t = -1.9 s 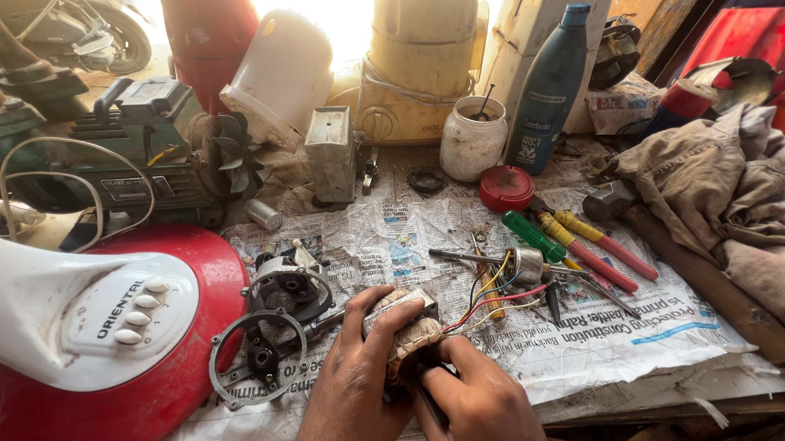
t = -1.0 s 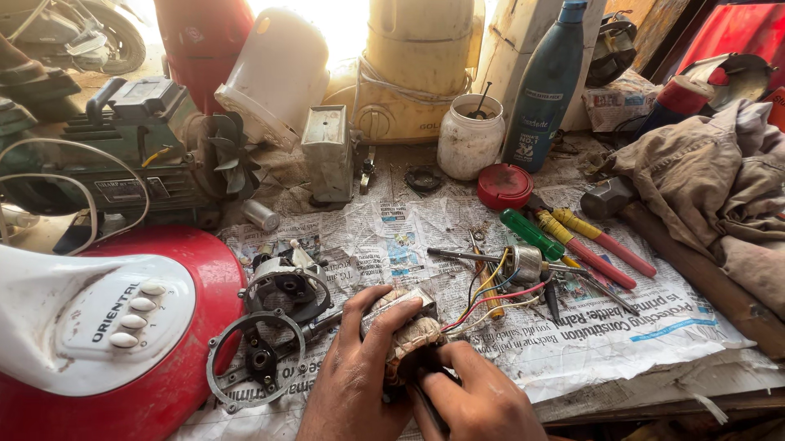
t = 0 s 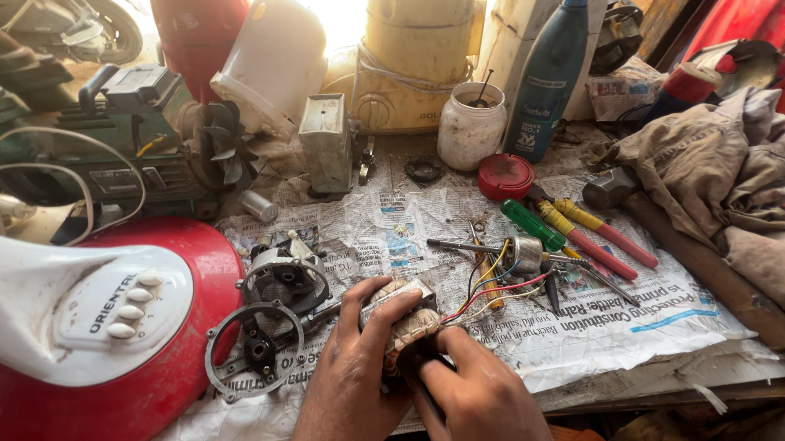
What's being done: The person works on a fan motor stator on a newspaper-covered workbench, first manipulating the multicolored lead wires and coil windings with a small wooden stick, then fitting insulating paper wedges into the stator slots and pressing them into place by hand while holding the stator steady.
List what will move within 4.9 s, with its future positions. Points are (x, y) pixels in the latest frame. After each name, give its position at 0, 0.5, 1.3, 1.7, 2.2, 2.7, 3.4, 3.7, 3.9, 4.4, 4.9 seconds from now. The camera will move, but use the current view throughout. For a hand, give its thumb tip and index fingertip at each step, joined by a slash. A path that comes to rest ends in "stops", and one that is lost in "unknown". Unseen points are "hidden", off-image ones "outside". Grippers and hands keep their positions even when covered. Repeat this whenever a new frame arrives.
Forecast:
left hand: (414, 382)/(414, 293) (413, 379)/(415, 295) (402, 371)/(414, 288) (406, 370)/(412, 286) (407, 373)/(415, 291) (399, 379)/(414, 289) (404, 375)/(410, 294) (404, 379)/(410, 295) (410, 376)/(411, 295) (409, 365)/(412, 290) (399, 351)/(413, 291)

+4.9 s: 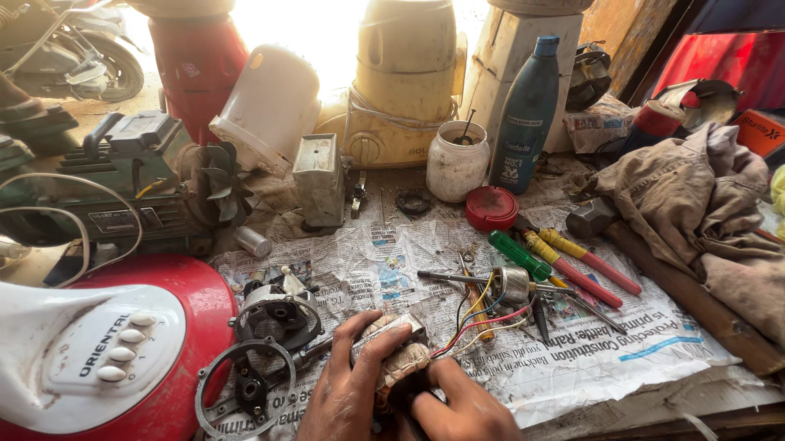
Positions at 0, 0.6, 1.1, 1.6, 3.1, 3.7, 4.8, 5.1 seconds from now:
dark stick tool: (416, 428) (415, 427) (418, 428) (421, 429) (427, 434) (426, 433) (431, 432) (439, 437)
left hand: (393, 386)/(405, 323) (396, 380)/(406, 326) (395, 379)/(407, 327) (398, 393)/(406, 327) (402, 412)/(406, 327) (398, 417)/(407, 327) (402, 415)/(409, 323) (408, 419)/(411, 323)
right hand: (403, 421)/(404, 400) (409, 419)/(413, 403) (409, 419)/(412, 397) (410, 425)/(414, 407) (402, 421)/(406, 403) (407, 421)/(413, 401) (411, 423)/(424, 409) (416, 428)/(422, 408)

